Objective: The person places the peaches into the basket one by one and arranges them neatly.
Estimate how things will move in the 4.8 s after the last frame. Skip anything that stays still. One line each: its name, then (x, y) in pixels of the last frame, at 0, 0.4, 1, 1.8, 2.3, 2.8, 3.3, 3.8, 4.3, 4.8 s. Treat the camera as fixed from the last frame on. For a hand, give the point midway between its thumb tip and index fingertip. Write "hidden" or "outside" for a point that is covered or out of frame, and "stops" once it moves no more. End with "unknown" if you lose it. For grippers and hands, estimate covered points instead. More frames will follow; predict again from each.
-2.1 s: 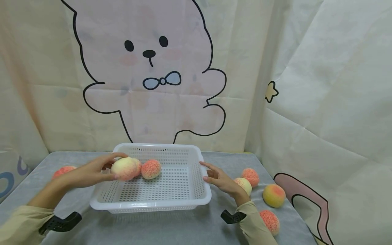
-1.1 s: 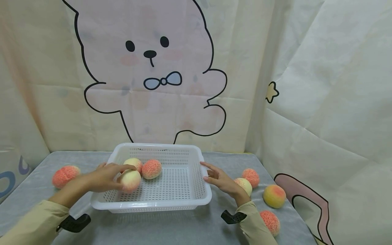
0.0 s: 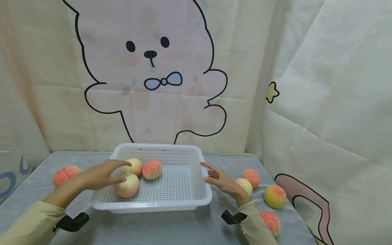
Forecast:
red-pink peach with a crease: (66, 176) (66, 176) (66, 176) (66, 176) (66, 176) (66, 176) (68, 176) (67, 176) (68, 170) (79, 159)
left hand: (131, 176) (127, 169) (112, 162) (80, 156) (70, 160) (68, 164) (75, 171) (74, 173) (73, 168) (82, 157)

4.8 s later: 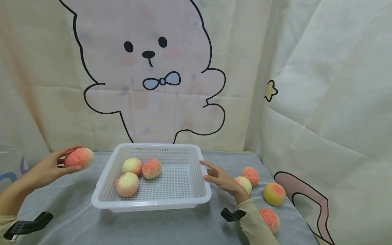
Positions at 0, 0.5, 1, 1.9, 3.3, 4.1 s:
red-pink peach with a crease: (79, 159) (99, 154) (121, 162) (139, 171) (146, 189) (145, 193)
left hand: (83, 158) (102, 154) (125, 161) (144, 171) (152, 189) (150, 197)

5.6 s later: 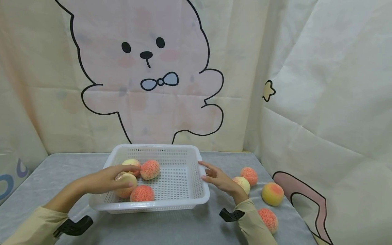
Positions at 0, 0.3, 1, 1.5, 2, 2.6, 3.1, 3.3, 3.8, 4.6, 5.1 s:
left hand: (139, 178) (135, 174) (120, 164) (107, 159) (101, 163) (103, 166) (106, 170) stops
right hand: (202, 170) (202, 170) (202, 170) (202, 170) (202, 170) (202, 170) (202, 170) (202, 170) (202, 170) (207, 170) (219, 170)

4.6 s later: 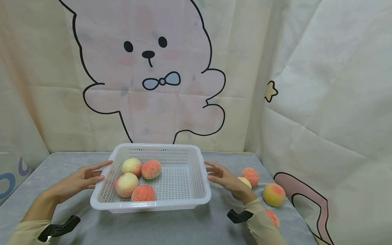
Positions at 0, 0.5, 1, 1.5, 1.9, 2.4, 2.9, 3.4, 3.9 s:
red-pink speckled peach: (272, 219) (272, 219) (272, 219) (272, 219) (272, 219) (272, 219) (266, 222) (265, 222) (265, 214)
right hand: (208, 170) (220, 170) (234, 174) (248, 181) (262, 188) (270, 202) (268, 212) (269, 216) (270, 208)

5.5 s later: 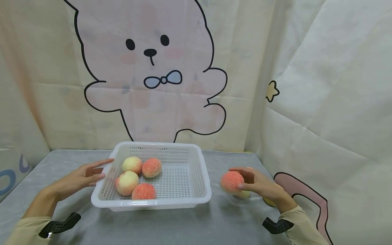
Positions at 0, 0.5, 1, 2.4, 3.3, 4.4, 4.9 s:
red-pink speckled peach: (233, 182) (215, 176) (204, 172) (174, 167) (162, 172) (159, 181) (159, 180)
right hand: (236, 178) (219, 172) (206, 169) (175, 163) (161, 169) stops

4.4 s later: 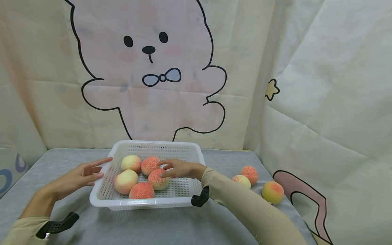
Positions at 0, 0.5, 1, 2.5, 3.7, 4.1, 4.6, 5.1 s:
right hand: (159, 172) (161, 170) (167, 164) (205, 150) (247, 157) (262, 164) (279, 172) (284, 178)

